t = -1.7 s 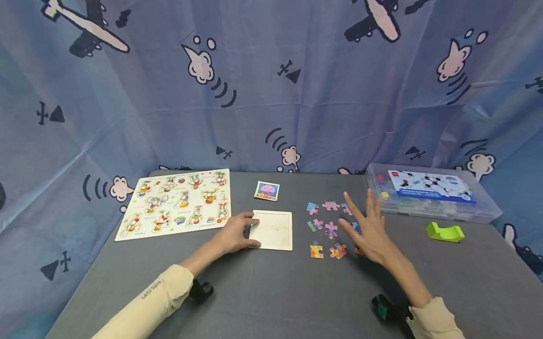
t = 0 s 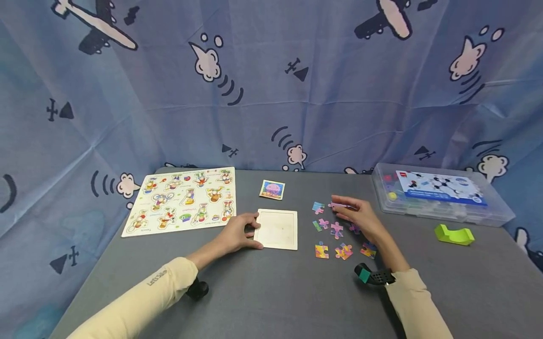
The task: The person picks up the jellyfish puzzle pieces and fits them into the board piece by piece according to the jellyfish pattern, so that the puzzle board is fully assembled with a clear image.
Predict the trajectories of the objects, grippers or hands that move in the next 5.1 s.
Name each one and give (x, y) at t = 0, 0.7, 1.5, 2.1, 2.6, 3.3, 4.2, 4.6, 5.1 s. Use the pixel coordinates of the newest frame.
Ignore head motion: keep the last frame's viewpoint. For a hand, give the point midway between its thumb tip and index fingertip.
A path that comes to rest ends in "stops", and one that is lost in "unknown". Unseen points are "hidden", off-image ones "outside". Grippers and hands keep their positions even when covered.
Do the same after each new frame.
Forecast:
blue and pink corner puzzle piece: (318, 207) (318, 207) (318, 207) (316, 204) (315, 208) (312, 212) (296, 213) (288, 214) (279, 213)
right hand: (344, 201) (337, 203) (330, 206) (329, 204) (329, 205) (326, 209) (310, 210) (303, 210) (292, 210)

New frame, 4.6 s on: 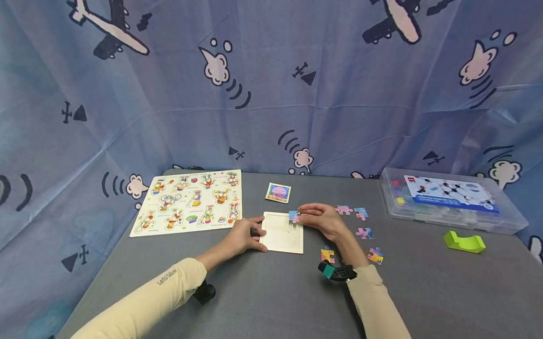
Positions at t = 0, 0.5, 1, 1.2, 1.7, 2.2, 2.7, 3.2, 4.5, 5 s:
blue and pink corner puzzle piece: (294, 217) (285, 216) (271, 220) stops
pink edge puzzle piece: (344, 210) (344, 210) (344, 210) (344, 210) (344, 210) (344, 210) (344, 210) (344, 210) (338, 205) (334, 203)
right hand: (308, 213) (298, 213) (284, 217) (284, 218) (284, 217) (303, 210) (339, 205) (358, 206) (352, 203) (350, 203)

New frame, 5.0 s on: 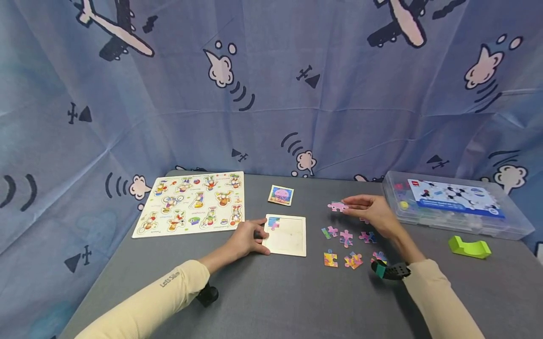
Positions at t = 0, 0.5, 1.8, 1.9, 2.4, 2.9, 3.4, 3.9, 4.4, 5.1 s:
pink edge puzzle piece: (338, 206) (326, 211) (295, 215) (294, 215) (287, 220) stops
right hand: (353, 206) (340, 211) (310, 214) (308, 214) (300, 220) stops

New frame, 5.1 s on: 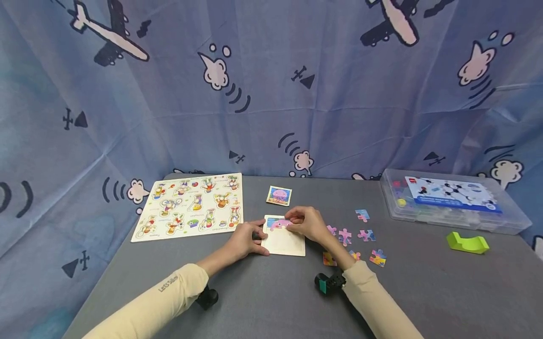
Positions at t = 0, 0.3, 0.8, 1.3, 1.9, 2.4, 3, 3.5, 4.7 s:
right hand: (296, 222) (296, 222) (297, 221) (319, 210) (360, 207) (372, 213) (374, 214) (374, 214) (367, 212)

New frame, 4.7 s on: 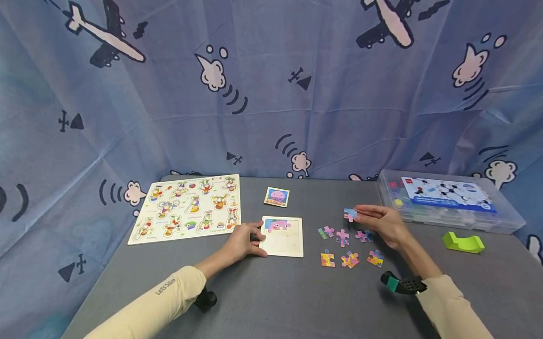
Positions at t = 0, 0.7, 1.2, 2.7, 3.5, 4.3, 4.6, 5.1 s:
blue and pink corner puzzle piece: (351, 215) (333, 216) (317, 218) (294, 224) stops
right hand: (364, 212) (347, 214) (330, 215) (306, 222) (305, 220) (311, 216) (329, 216) (339, 225)

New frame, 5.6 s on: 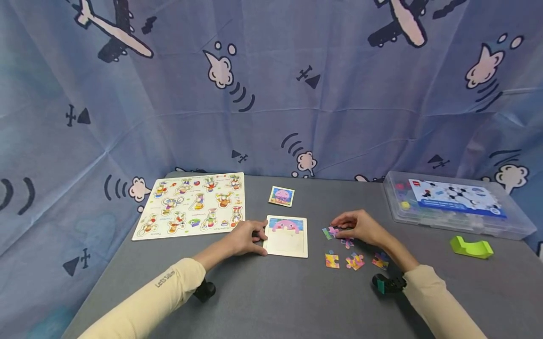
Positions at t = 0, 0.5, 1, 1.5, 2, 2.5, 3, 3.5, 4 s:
green and pink puzzle piece: (331, 232) (331, 227) (333, 222) (330, 221) (314, 227) (293, 229) (278, 229) stops
right hand: (342, 230) (344, 225) (347, 219) (343, 220) (328, 225) (307, 227) (291, 229) (287, 231) (287, 231)

